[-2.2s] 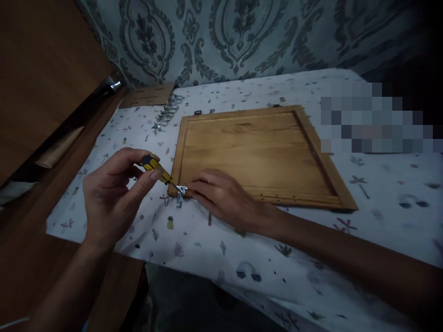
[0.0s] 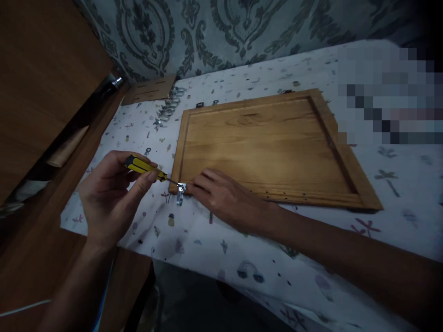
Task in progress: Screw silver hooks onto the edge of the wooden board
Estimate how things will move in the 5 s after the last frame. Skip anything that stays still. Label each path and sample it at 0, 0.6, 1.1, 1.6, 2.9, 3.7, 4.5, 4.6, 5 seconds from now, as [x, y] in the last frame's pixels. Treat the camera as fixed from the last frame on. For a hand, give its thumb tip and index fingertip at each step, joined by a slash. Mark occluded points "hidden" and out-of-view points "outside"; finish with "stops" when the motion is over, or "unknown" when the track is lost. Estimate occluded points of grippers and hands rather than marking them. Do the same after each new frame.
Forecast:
left hand: [157, 171]/[149, 164] [159, 172]/[152, 163] [163, 179]/[156, 167] [159, 177]/[151, 166] [152, 165]/[140, 175] [163, 169]/[155, 173] [164, 170]/[158, 170] [158, 168]/[152, 171] [155, 173]/[150, 179]

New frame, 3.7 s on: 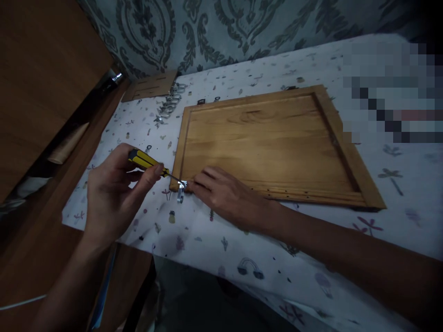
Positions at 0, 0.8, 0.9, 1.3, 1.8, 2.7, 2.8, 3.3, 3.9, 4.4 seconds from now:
yellow and black screwdriver: [152, 165] [156, 161] [152, 161] [145, 170] [147, 169] [150, 168] [151, 169] [154, 167] [137, 163] [148, 165]
left hand: [164, 166]/[156, 169] [165, 167]/[159, 167] [159, 165]/[153, 168] [156, 170]/[151, 176] [155, 170]/[148, 176] [159, 175]/[153, 172] [160, 176]/[157, 170] [160, 176]/[159, 169] [142, 161]/[139, 167] [157, 166]/[150, 171]

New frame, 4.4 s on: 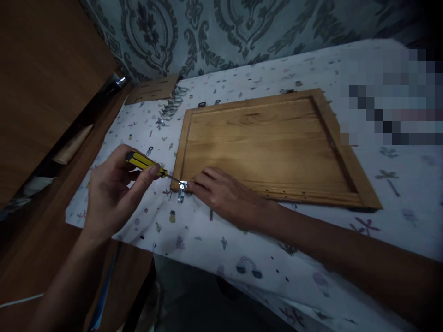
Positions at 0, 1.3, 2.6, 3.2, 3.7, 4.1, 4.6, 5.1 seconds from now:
yellow and black screwdriver: [150, 165] [152, 168] hidden [134, 155] [136, 172] [145, 174] [133, 148] [134, 147]

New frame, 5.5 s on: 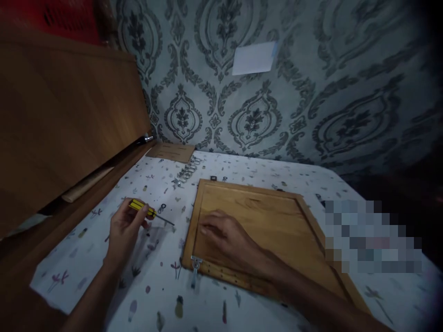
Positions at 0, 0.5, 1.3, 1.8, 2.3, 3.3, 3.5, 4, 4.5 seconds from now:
yellow and black screwdriver: [148, 212] [149, 213] [149, 214] [150, 217] [146, 204] [148, 211] [147, 211] [147, 222] [148, 215]
silver metal hook: [177, 183] [175, 182] [186, 198] [233, 267] [227, 273] [226, 277] [226, 273] [231, 279] [237, 255]
left hand: [150, 204]/[147, 208] [150, 206]/[147, 212] [151, 208]/[147, 213] [152, 208]/[146, 209] [140, 197]/[140, 195] [145, 198]/[140, 203] [145, 200]/[142, 201] [153, 210]/[150, 210] [160, 209]/[159, 218]
right hand: [203, 228]/[197, 230] [177, 184]/[181, 183] [188, 196]/[191, 200] [232, 261]/[234, 267] [222, 255]/[227, 261] [219, 259]/[224, 264] [216, 259]/[223, 261] [226, 265]/[228, 273] [233, 270]/[232, 275]

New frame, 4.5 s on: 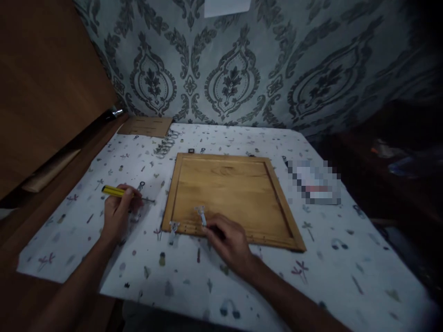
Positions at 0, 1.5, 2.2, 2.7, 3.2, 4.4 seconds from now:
yellow and black screwdriver: [125, 195] [166, 225] [168, 230] [170, 230] [170, 230] [171, 235]
silver metal hook: [201, 215] [186, 232] stops
left hand: [135, 187]/[138, 195] [169, 224]/[185, 221] [171, 225]/[190, 223] [173, 226]/[193, 220] [173, 226]/[193, 222] [174, 227]/[188, 223]
right hand: [206, 226]/[206, 230] [184, 244]/[184, 249] [184, 242]/[185, 251] [185, 243]/[186, 250] [185, 243]/[186, 250] [197, 235]/[191, 228]

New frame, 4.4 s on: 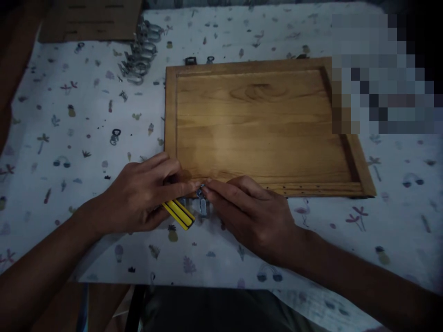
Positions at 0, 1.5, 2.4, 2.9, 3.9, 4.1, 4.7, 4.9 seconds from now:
yellow and black screwdriver: [176, 209] [167, 198] [176, 206] stops
left hand: [180, 196]/[201, 188] [173, 191]/[197, 190] [173, 195]/[210, 192] stops

